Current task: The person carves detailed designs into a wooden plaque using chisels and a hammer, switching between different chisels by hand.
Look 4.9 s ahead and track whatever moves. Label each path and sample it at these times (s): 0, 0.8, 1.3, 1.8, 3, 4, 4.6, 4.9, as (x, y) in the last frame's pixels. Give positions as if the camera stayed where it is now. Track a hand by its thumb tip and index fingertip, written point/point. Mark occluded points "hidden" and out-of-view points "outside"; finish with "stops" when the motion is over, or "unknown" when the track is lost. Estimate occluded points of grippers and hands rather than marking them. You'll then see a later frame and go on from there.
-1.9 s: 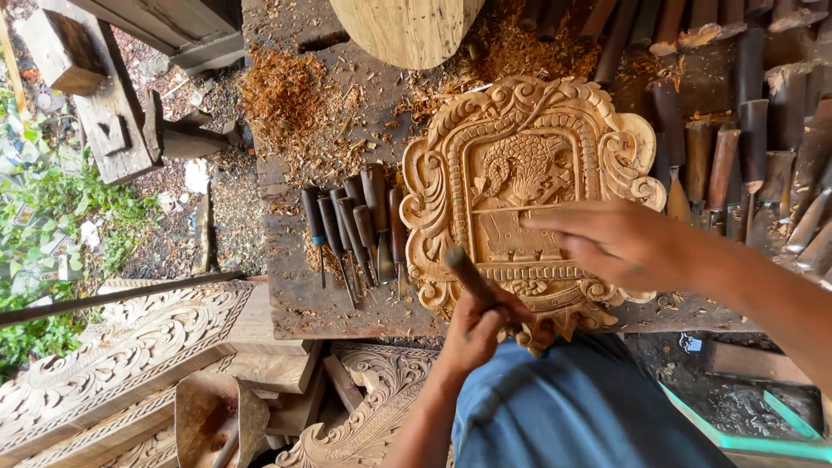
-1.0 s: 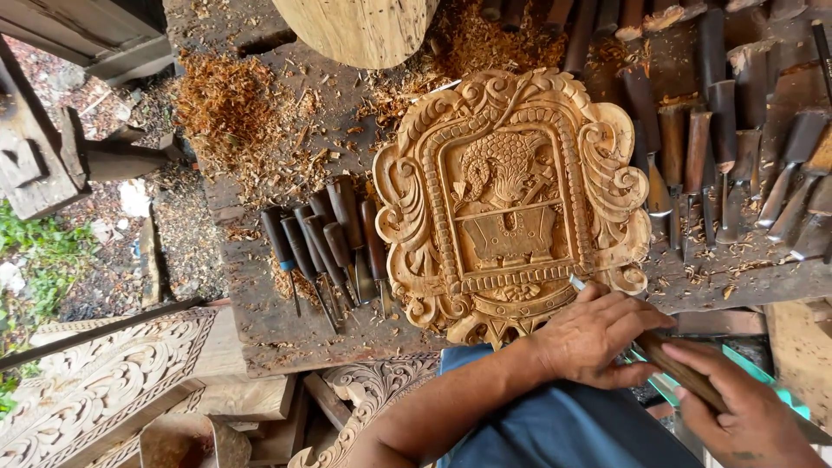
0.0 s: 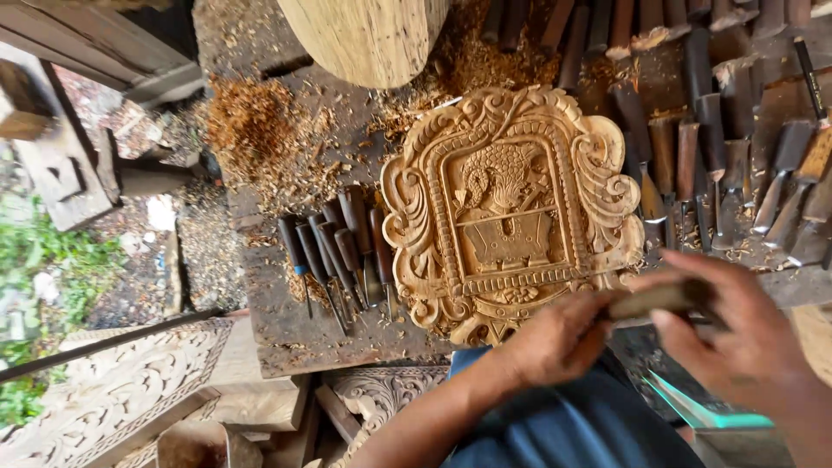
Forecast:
wooden-handled carving chisel: (630, 306) (506, 277) (496, 263) (498, 261) (658, 385) (637, 359) (648, 323) (643, 361)
left hand: (603, 326)/(611, 298) (522, 262)/(515, 253) (532, 265)/(527, 261) (532, 263)/(528, 255) (626, 367)/(661, 353) (624, 383)/(653, 334) (643, 354)/(652, 315) (635, 374)/(655, 332)
right hand: (659, 322)/(665, 265) (388, 278)/(359, 273) (397, 266)/(418, 267) (371, 270)/(402, 266) (671, 400)/(648, 367) (642, 379)/(639, 340) (661, 366)/(647, 331) (650, 386)/(646, 339)

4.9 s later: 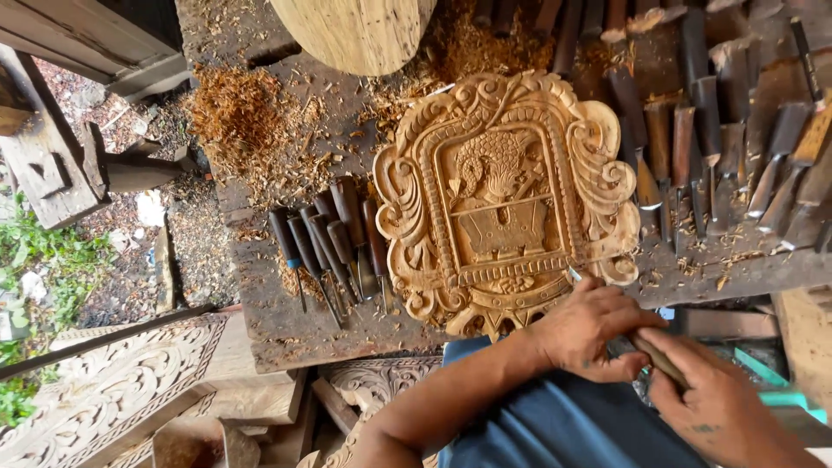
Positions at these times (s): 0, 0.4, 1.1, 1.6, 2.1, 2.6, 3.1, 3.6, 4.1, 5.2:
wooden-handled carving chisel: (646, 347) (640, 348) (636, 340) (638, 334) (508, 259) (515, 265) (498, 255) (529, 244) (534, 252) (651, 333)
left hand: (638, 361)/(660, 318) (631, 361)/(654, 322) (631, 354)/(651, 313) (633, 351)/(637, 303) (545, 275)/(545, 259) (537, 242)/(536, 243) (508, 248)/(510, 238) (541, 231)/(541, 230) (554, 247)/(536, 226) (635, 326)/(671, 300)
right hand: (651, 371)/(648, 325) (639, 370)/(640, 329) (643, 375)/(639, 325) (665, 347)/(640, 313) (518, 278)/(464, 238) (378, 267)/(351, 246) (419, 233)/(390, 220) (407, 240)/(366, 213) (419, 228)/(425, 226) (668, 363)/(655, 327)

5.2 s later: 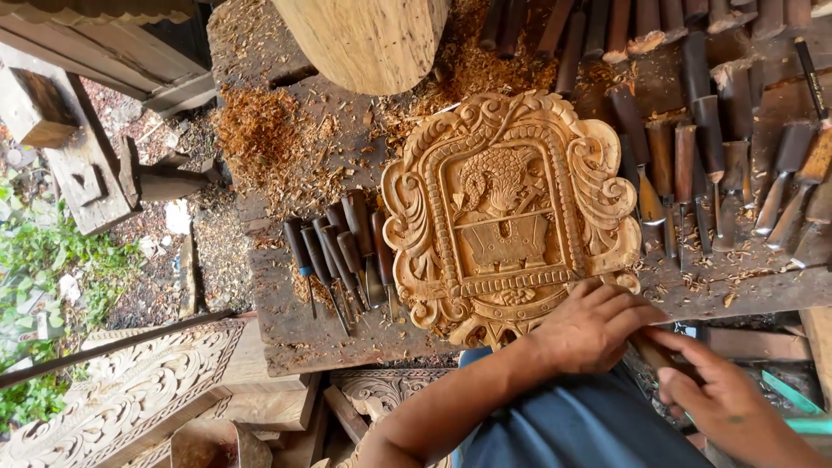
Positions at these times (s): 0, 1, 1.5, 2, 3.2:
wooden-handled carving chisel: (646, 347) (586, 350) (486, 324) (499, 253) (479, 285)
left hand: (628, 340)/(660, 315) (563, 364)/(583, 331) (474, 343)/(478, 311) (525, 273)/(519, 260) (516, 271)/(523, 272)
right hand: (665, 378)/(652, 341) (669, 362)/(657, 338) (640, 383)/(645, 358) (695, 302)/(692, 266) (473, 273)/(437, 249)

